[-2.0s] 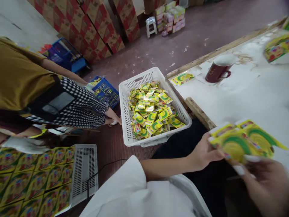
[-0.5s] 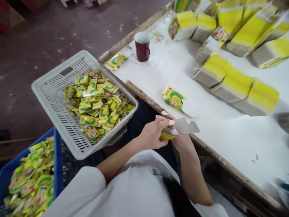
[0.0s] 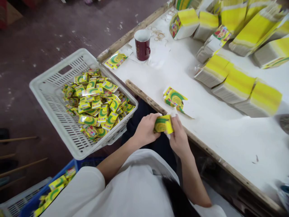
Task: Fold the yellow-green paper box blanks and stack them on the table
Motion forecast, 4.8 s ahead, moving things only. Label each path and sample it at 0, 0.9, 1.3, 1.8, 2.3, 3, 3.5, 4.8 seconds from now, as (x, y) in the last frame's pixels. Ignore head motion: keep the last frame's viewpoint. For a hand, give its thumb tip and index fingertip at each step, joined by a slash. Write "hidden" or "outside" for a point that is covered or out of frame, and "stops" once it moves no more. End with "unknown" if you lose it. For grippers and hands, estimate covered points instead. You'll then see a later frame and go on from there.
yellow-green paper box: (175, 99) (175, 99) (180, 97) (146, 118) (154, 126) (165, 126) (160, 125) (118, 104)
left hand: (159, 132)/(161, 117) (125, 108)/(137, 107) (150, 120)/(151, 109) (144, 125)/(153, 112) (158, 141)/(155, 106) (161, 135)/(162, 122) (160, 133)/(160, 118) (152, 116)/(153, 117)
right hand: (165, 129)/(167, 114) (181, 106)/(185, 105) (181, 108)/(188, 106) (150, 135)/(157, 122) (174, 131)/(164, 133) unknown

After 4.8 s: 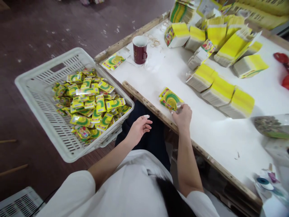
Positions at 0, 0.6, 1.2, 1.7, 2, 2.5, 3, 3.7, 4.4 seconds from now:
yellow-green paper box: (172, 100) (142, 115) (159, 123) (161, 122) (161, 122) (163, 128) (155, 126) (156, 124) (155, 123)
left hand: (149, 116)/(149, 117) (141, 110)/(148, 113) (151, 126)/(148, 110) (161, 135)/(157, 114) (158, 132)/(158, 119) (159, 135)/(159, 118) (157, 133)/(159, 119) (153, 132)/(155, 115) (154, 131)/(153, 115)
right hand: (173, 110)/(179, 108) (146, 135)/(154, 127) (167, 129)/(163, 126) (169, 125)/(177, 113) (167, 122)/(169, 113) (166, 124)/(166, 113) (160, 130)/(156, 118) (158, 130)/(158, 121) (158, 126)/(164, 113)

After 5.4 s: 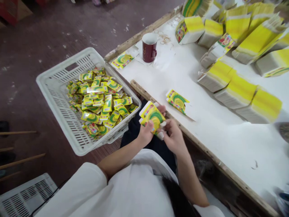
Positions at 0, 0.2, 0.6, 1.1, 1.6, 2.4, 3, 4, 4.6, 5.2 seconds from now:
yellow-green paper box: (152, 117) (149, 121) (165, 121) (168, 123) (170, 130) (162, 127) hidden (111, 84) stops
yellow-green paper box: (177, 100) (177, 100) (177, 100) (177, 100) (177, 100) (177, 100) (179, 100) (155, 120) (163, 126) (164, 130)
left hand: (150, 120)/(158, 113) (148, 119)/(153, 118) (145, 113)/(153, 109) (167, 136)/(164, 116) (167, 141)/(167, 125) (162, 136)/(163, 120) (130, 103)/(142, 106) (149, 120)/(154, 115) (165, 138)/(165, 118) (165, 137)/(167, 120)
right hand: (161, 128)/(166, 125) (151, 139)/(159, 127) (181, 127)/(179, 126) (172, 125)/(180, 112) (169, 132)/(165, 116) (166, 135)/(162, 128) (182, 109)/(186, 107) (158, 131)/(161, 125) (170, 129)/(178, 119) (163, 133)/(163, 118)

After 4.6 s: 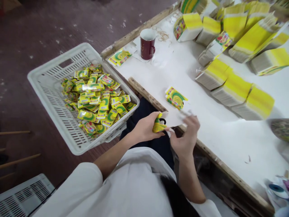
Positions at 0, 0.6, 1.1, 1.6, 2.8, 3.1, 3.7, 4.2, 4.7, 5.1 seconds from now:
yellow-green paper box: (161, 123) (162, 127) (160, 123) (94, 80) stops
yellow-green paper box: (176, 98) (176, 98) (176, 98) (176, 99) (152, 117) (162, 119) (170, 130) (163, 125) (161, 124) (152, 111)
left hand: (163, 135)/(162, 115) (162, 134)/(165, 117) (158, 130)/(159, 117) (119, 104)/(131, 105) (160, 129)/(153, 113) (148, 118)/(153, 105) (165, 138)/(167, 122) (163, 134)/(164, 121) (159, 132)/(160, 118) (155, 122)/(148, 107)
right hand: (167, 126)/(175, 116) (161, 130)/(160, 115) (164, 130)/(159, 124) (181, 108)/(184, 105) (162, 127)/(162, 122) (178, 123)/(174, 123) (164, 127)/(162, 116) (157, 131)/(160, 113) (165, 131)/(161, 124) (165, 123)/(173, 109)

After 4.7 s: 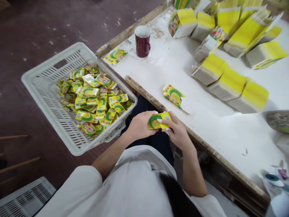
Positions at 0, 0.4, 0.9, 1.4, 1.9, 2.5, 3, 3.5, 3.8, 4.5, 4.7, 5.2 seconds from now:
yellow-green paper box: (159, 121) (149, 108) (102, 91) stops
yellow-green paper box: (174, 95) (174, 95) (176, 95) (146, 117) (163, 114) (168, 125) (156, 124) (160, 122) (159, 120) (84, 108) stops
yellow-green paper box: hidden hidden hidden (174, 95) (174, 95) (174, 95) (174, 95) (174, 95) (174, 95) (174, 95) (176, 95) (148, 112)
left hand: (158, 129)/(158, 115) (153, 119)/(146, 105) (145, 108)/(148, 107) (143, 116)/(149, 112) (138, 110)/(150, 103) (161, 133)/(166, 119) (159, 128)/(159, 116) (159, 130)/(158, 115) (156, 128)/(159, 114) (149, 115)/(149, 113) (153, 117)/(154, 115) (148, 112)/(161, 108)
right hand: (163, 127)/(159, 122) (163, 120)/(171, 105) (176, 102)/(185, 102) (146, 134)/(155, 124) (179, 120)/(174, 120) (164, 121)/(160, 111) (160, 125)/(155, 112) (166, 125)/(164, 112) (165, 127)/(160, 121) (176, 103)/(181, 101) (177, 105)/(183, 101) (153, 125)/(160, 121)

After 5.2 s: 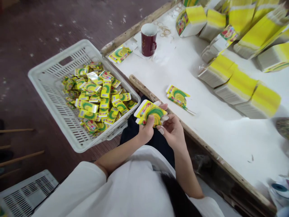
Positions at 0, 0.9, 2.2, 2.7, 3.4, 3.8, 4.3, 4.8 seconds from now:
yellow-green paper box: (151, 113) (153, 116) (166, 124) (164, 123) (139, 105) (125, 96) stops
yellow-green paper box: (177, 95) (177, 95) (177, 95) (177, 95) (178, 96) (179, 96) (148, 112) (156, 114)
right hand: (156, 127)/(163, 123) (154, 130)/(161, 121) (167, 125)/(166, 113) (166, 130)/(163, 123) (180, 105)/(183, 103) (180, 105)/(186, 102) (156, 126)/(161, 122) (163, 122)/(165, 119)

